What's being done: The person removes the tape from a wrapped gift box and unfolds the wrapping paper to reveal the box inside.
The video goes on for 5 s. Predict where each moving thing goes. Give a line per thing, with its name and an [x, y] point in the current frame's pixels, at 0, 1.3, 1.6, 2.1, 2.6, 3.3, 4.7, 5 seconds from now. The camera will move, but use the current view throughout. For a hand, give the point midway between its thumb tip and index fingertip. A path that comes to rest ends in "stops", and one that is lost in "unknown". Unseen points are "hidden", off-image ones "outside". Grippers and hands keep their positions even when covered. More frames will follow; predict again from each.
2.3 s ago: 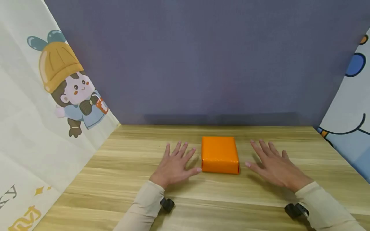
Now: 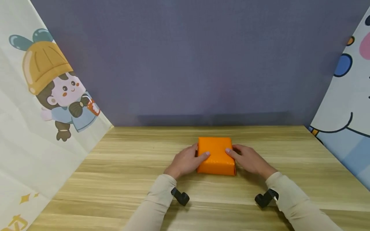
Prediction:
right hand: [231, 148] [235, 150] [235, 149] [235, 149] [241, 144] [240, 146] [238, 146] [237, 149]

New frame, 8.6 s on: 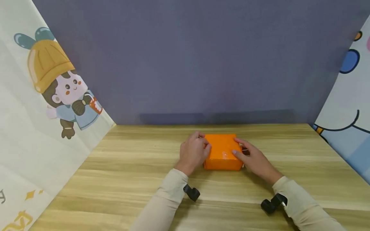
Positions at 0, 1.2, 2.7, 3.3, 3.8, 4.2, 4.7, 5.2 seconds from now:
left hand: [211, 146] [207, 147] [209, 147] [208, 146] [206, 145] [203, 143] [194, 145] [190, 147]

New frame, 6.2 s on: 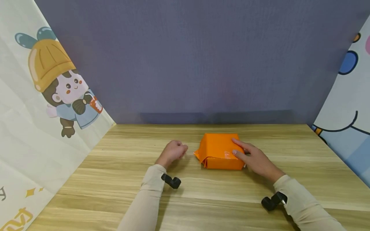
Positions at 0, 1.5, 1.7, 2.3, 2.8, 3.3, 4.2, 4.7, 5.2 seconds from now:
left hand: [186, 152] [205, 147] [208, 148] [211, 157] [216, 158] [219, 159] [222, 164] [223, 161] [224, 161]
right hand: [236, 146] [236, 146] [236, 145] [240, 143] [242, 142] [244, 142] [240, 149] stops

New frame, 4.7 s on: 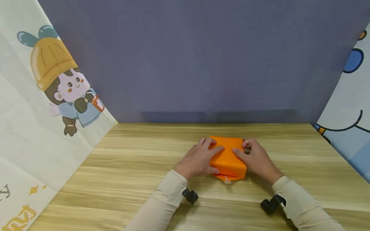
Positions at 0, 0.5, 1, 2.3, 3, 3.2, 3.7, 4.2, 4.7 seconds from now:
right hand: [242, 150] [242, 148] [244, 148] [250, 145] [252, 145] [251, 146] [251, 145] [245, 144] [249, 144]

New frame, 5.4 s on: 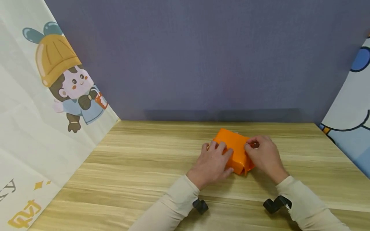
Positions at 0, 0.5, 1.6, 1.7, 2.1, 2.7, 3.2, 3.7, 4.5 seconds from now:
left hand: [235, 162] [241, 165] [220, 149] [220, 149] [220, 149] [219, 148] [219, 147] [218, 146] [214, 147]
right hand: [250, 145] [248, 145] [242, 149] [241, 149] [239, 150] stops

